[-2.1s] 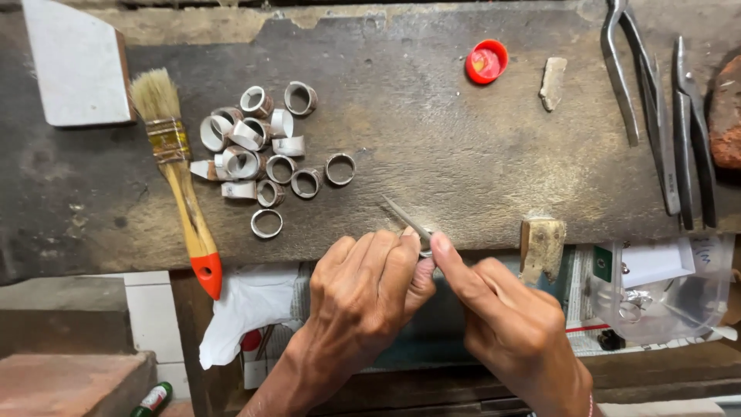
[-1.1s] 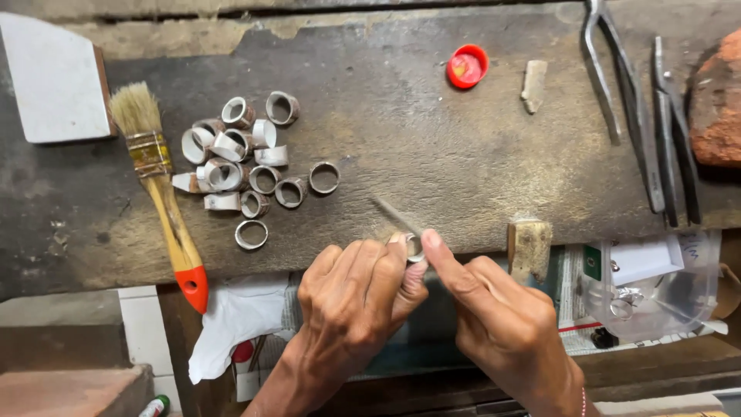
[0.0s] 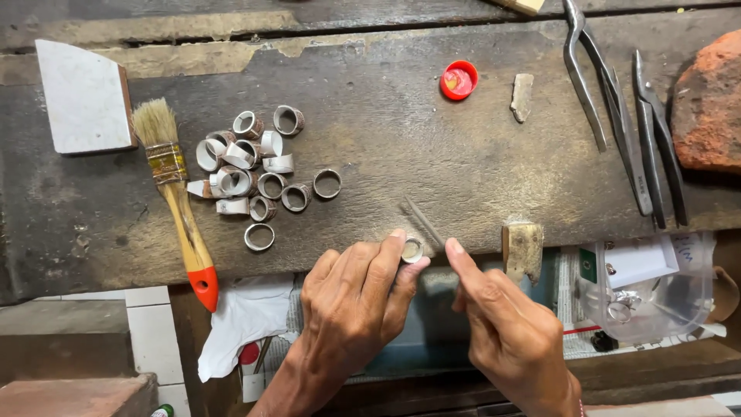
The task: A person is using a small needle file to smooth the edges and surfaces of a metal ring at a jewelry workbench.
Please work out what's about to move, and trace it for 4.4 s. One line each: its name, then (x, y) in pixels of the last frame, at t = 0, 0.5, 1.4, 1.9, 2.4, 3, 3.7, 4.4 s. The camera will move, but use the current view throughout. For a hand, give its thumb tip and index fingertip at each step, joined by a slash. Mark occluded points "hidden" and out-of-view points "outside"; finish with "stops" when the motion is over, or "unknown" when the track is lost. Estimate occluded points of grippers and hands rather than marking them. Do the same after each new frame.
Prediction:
small needle file: (426, 222) (432, 245) (398, 223) (419, 243) (427, 256) (426, 240) stops
right hand: (472, 290)/(458, 249) (475, 309)/(463, 270) (456, 280)/(430, 245) (464, 301)/(442, 266) (471, 313)/(457, 278) (466, 297)/(455, 264) (461, 304)/(454, 266) (469, 301)/(454, 266)

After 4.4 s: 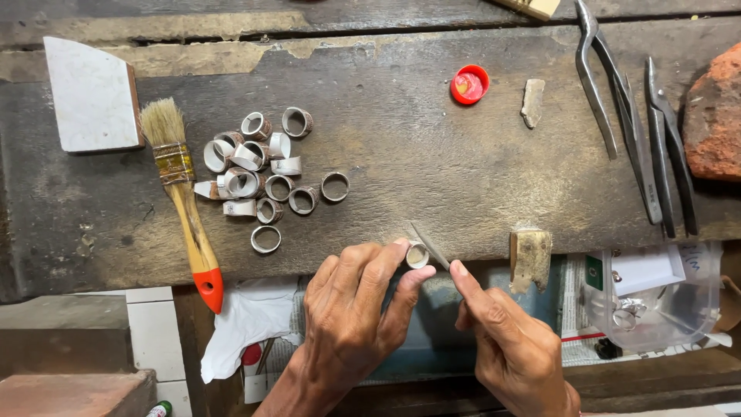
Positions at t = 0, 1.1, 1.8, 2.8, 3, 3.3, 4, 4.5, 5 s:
small needle file: (431, 246) (416, 242) (418, 228) (416, 223) (424, 254) (418, 222) (425, 251) (427, 253) (410, 224)
right hand: (477, 306)/(462, 270) (465, 302)/(443, 266) (464, 289)/(447, 253) (465, 284)/(447, 249) (472, 312)/(455, 279) (463, 287)/(448, 249) (479, 313)/(458, 279) (485, 313)/(459, 281) (457, 291)/(443, 251)

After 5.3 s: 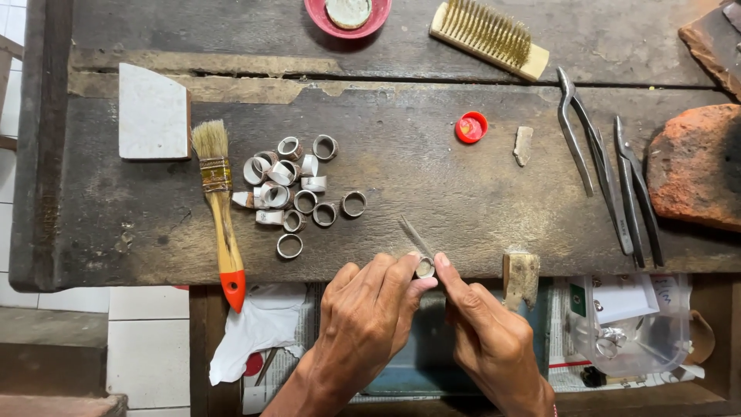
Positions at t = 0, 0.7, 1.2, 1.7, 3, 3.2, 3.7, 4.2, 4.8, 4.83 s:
small needle file: (418, 240) (421, 239) (421, 239) (421, 240) (428, 241) (438, 245) stops
right hand: (451, 299)/(447, 264) (453, 298)/(446, 265) (452, 299)/(447, 265) (455, 297)/(448, 263) (459, 300)/(456, 264) (469, 305)/(463, 268) (465, 307)/(463, 271) stops

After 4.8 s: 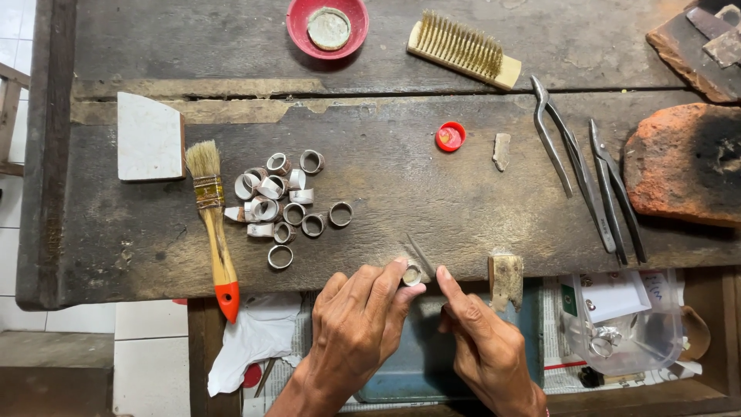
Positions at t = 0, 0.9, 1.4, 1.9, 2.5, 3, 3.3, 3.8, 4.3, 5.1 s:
small needle file: (421, 255) (431, 277) (423, 276) (412, 261) (422, 273) (406, 251) (408, 252) (423, 255) (428, 280) (397, 245)
right hand: (453, 312)/(448, 274) (462, 336)/(457, 297) (466, 333)/(449, 297) (452, 312)/(433, 278) (461, 329)/(445, 295) (446, 307)/(428, 272) (447, 312)/(428, 275) (456, 311)/(445, 274) (461, 338)/(454, 302) (442, 301)/(424, 268)

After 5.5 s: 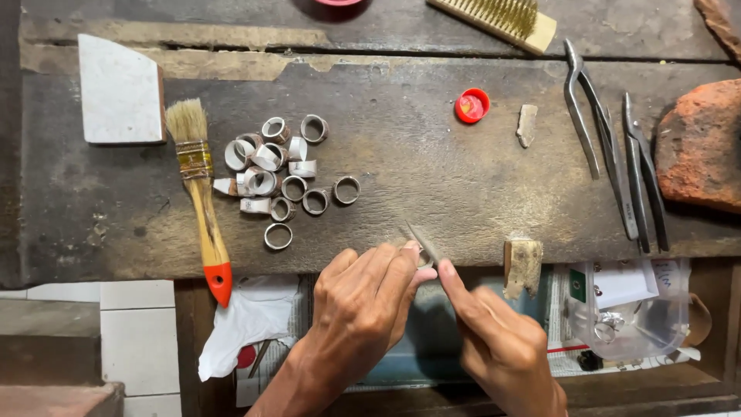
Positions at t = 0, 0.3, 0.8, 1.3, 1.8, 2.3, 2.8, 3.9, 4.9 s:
small needle file: (425, 246) (432, 253) (436, 253) (438, 253) (435, 252) (449, 248) (442, 267) (439, 261) (442, 252)
right hand: (463, 304)/(446, 270) (477, 311)/(461, 277) (480, 313)/(467, 278) (482, 316)/(470, 282) (474, 314)/(463, 280) (485, 311)/(476, 278) (481, 325)/(476, 290) (482, 324)/(468, 288) (482, 316)/(472, 280)

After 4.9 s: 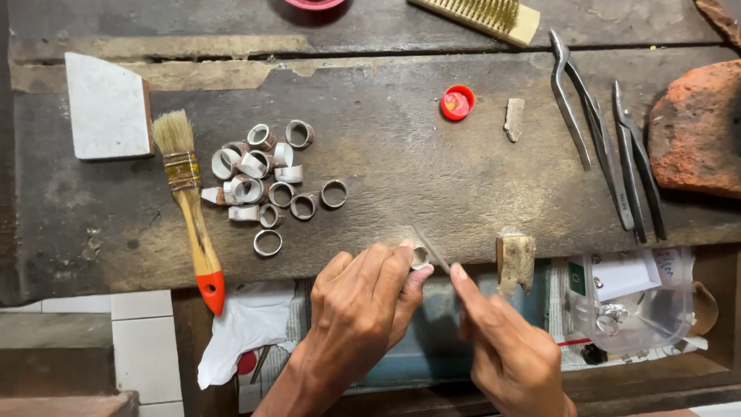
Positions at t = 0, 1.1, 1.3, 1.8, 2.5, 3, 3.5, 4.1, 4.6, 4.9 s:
small needle file: (433, 249) (423, 257) (431, 260) (430, 267) (420, 254) (417, 254) (408, 242) (413, 245) (417, 257) (412, 236)
right hand: (474, 312)/(463, 276) (468, 320)/(454, 282) (473, 321)/(463, 280) (476, 324)/(463, 285) (472, 314)/(449, 277) (469, 314)/(447, 277) (462, 306)/(439, 266) (459, 312)/(441, 270) (472, 316)/(448, 281) (458, 300)/(444, 260)

